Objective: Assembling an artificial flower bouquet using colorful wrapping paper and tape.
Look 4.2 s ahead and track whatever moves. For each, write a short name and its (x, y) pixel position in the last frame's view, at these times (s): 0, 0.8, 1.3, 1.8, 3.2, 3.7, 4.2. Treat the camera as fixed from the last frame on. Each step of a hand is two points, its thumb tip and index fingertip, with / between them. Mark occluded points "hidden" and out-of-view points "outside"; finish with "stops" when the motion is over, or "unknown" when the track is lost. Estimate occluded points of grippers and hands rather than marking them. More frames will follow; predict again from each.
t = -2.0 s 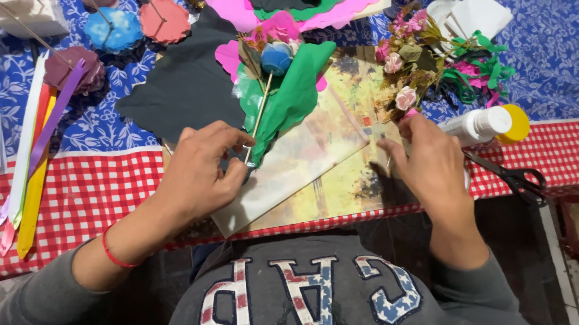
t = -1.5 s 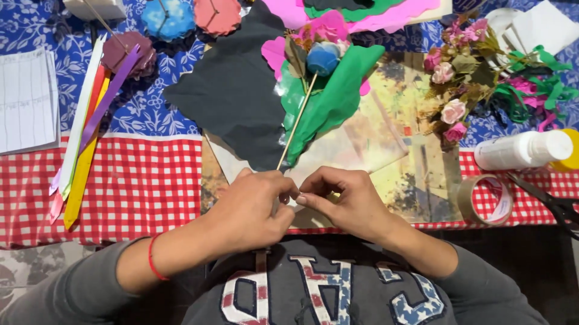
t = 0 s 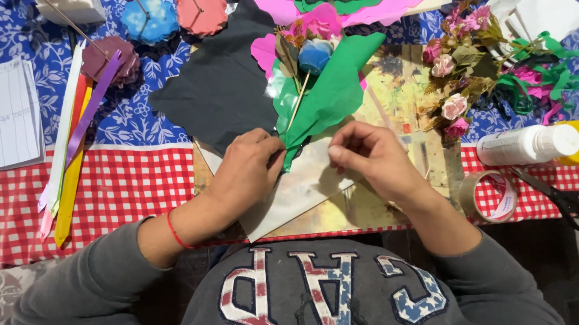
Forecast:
green wrapping paper sheet: (327, 92) (325, 87) (320, 88) (316, 90) stops
left hand: (283, 155)/(282, 150) (277, 156)/(274, 152) (273, 161)/(272, 157) (276, 167)/(266, 166) (279, 198)/(303, 163) (298, 225)/(305, 207) (296, 207)/(297, 196)
right hand: (333, 151)/(334, 149) (285, 145)/(293, 149) (280, 143)/(290, 149) (278, 146)/(305, 152) (309, 195)/(313, 182) (336, 192)/(339, 210) (333, 211)/(328, 201)

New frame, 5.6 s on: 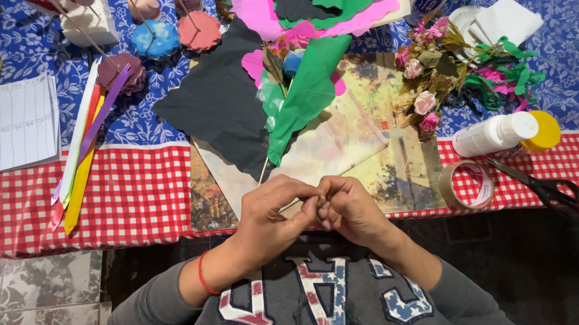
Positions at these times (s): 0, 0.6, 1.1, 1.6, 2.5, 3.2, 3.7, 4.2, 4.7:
black wrapping paper sheet: (219, 99) (219, 99) (219, 99) (219, 99) (240, 98) (274, 78) (254, 75) (259, 74) (268, 76)
left hand: (311, 200)/(315, 192) (315, 202)/(323, 189) (275, 194)/(278, 177) (179, 114)/(162, 101) (195, 60)/(197, 67) (269, 73)/(264, 81) (233, 119)/(229, 124) (239, 184)/(234, 158) (242, 186)/(236, 154)
right hand: (334, 195)/(323, 201) (327, 200)/(327, 194) (384, 196)/(375, 206) (411, 264)/(406, 255) (407, 280)/(409, 274) (268, 162)/(237, 150) (256, 166)/(245, 157) (250, 170)/(251, 160) (253, 176)/(254, 166)

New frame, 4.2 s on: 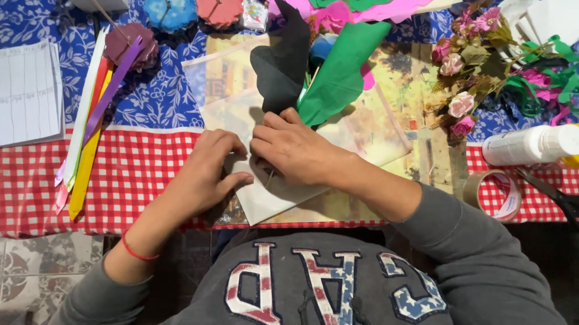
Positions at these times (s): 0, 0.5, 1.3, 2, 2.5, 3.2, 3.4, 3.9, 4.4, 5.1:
black wrapping paper sheet: (282, 70) (292, 73) (307, 79) (313, 75) (312, 88) (316, 92) (317, 92) (306, 93) (294, 102) (309, 89)
left hand: (249, 182)/(244, 154) (251, 185)/(247, 150) (284, 185)/(271, 167) (281, 187)/(277, 179) (289, 190)/(279, 186) (294, 195)/(291, 185) (292, 198)/(294, 186) (304, 202)/(293, 189) (305, 203)/(295, 190) (301, 209)/(296, 197)
right hand: (262, 169)/(264, 159) (264, 177)/(266, 166) (283, 168)/(276, 164) (296, 141)/(284, 136) (319, 81)/(360, 45) (340, 96)/(336, 85) (341, 86)/(344, 73) (304, 68)/(306, 53) (277, 81)/(279, 66) (294, 35)/(308, 24)

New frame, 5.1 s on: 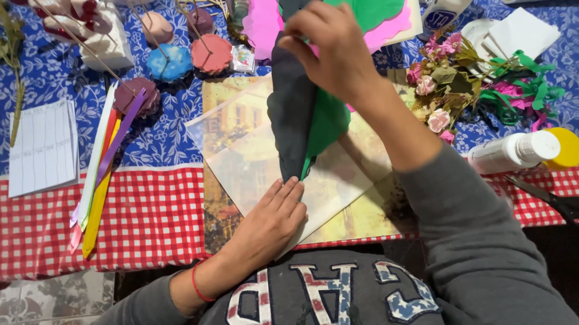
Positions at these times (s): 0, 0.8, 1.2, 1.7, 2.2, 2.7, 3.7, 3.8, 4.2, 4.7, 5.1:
black wrapping paper sheet: (290, 107) (288, 99) (289, 98) (290, 99) (289, 102) (289, 101) (289, 102) (289, 102) (287, 98) stops
left hand: (301, 219)/(295, 208) (296, 218)/(301, 195) (293, 222)/(291, 203) (304, 236)/(292, 197) (301, 212)/(285, 203) (284, 189)/(277, 194) (284, 198)/(254, 199) (282, 198)/(250, 193) (302, 192)/(297, 142) (306, 200)/(304, 144) (306, 197)/(305, 144)
right hand: (278, 62)/(289, 52) (303, 203)/(291, 169) (310, 215)/(289, 167) (309, 214)/(288, 165) (305, 205)/(286, 164) (305, 213)/(281, 176) (304, 217)/(283, 178) (305, 217)/(282, 177) (303, 219)/(288, 170) (313, 202)/(305, 174) (311, 196)/(306, 165)

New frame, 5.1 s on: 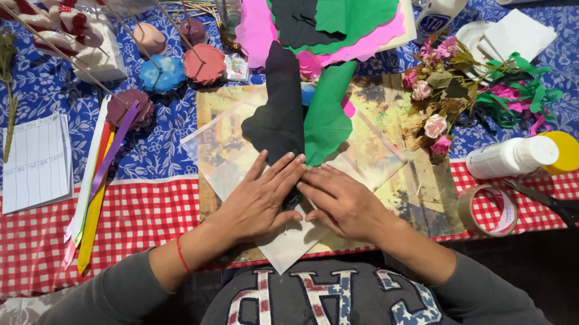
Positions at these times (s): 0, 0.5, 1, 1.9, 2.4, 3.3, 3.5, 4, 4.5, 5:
black wrapping paper sheet: (278, 116) (281, 115) (291, 128) (301, 137) (305, 139) (290, 119) (290, 117) stops
green wrapping paper sheet: (327, 116) (327, 116) (335, 114) (344, 125) (338, 115) stops
roll of clear tape: (488, 211) (488, 211) (488, 211) (488, 211) (488, 211) (488, 211) (488, 211) (488, 211) (488, 203) (495, 201)
left hand: (302, 217)/(300, 163) (306, 210)/(305, 152) (291, 114)/(310, 104) (320, 129)/(324, 123) (319, 138)/(333, 119) (297, 216)/(308, 188) (296, 222)/(305, 199) (289, 220)/(309, 195) (300, 223)/(313, 196) (422, 199)/(435, 177)
right hand: (306, 217)/(301, 185) (382, 212)/(384, 195) (335, 163)/(324, 138) (328, 189)/(315, 176) (329, 207)/(309, 188) (316, 156)/(319, 153) (289, 163)/(302, 148) (312, 162)/(316, 156) (509, 205)/(516, 199) (472, 217)/(485, 212)

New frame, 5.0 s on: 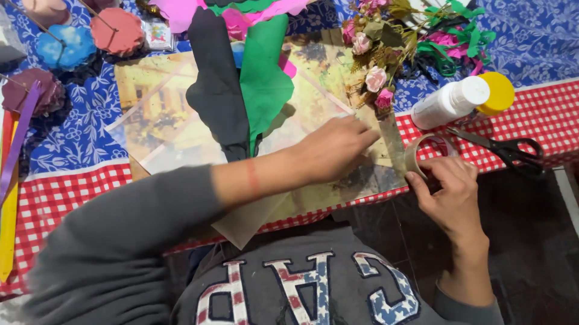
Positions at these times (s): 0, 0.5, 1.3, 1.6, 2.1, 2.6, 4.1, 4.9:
roll of clear tape: (432, 157) (430, 158) (453, 162) (457, 164) (435, 164) (435, 160) (538, 65) (495, 57)
left hand: (362, 164)/(371, 141) (390, 164)/(405, 144) (389, 156)/(403, 134) (378, 155)/(385, 145) (364, 141)/(362, 140) (355, 142)/(356, 139) (399, 132)/(390, 132) (399, 144)/(396, 140)
right hand: (409, 175)/(421, 168) (409, 177)/(421, 171) (428, 180)/(439, 179) (431, 183)/(443, 182) (417, 172)/(430, 174) (405, 157)/(418, 163) (548, 58)/(562, 51) (493, 76)/(513, 27)

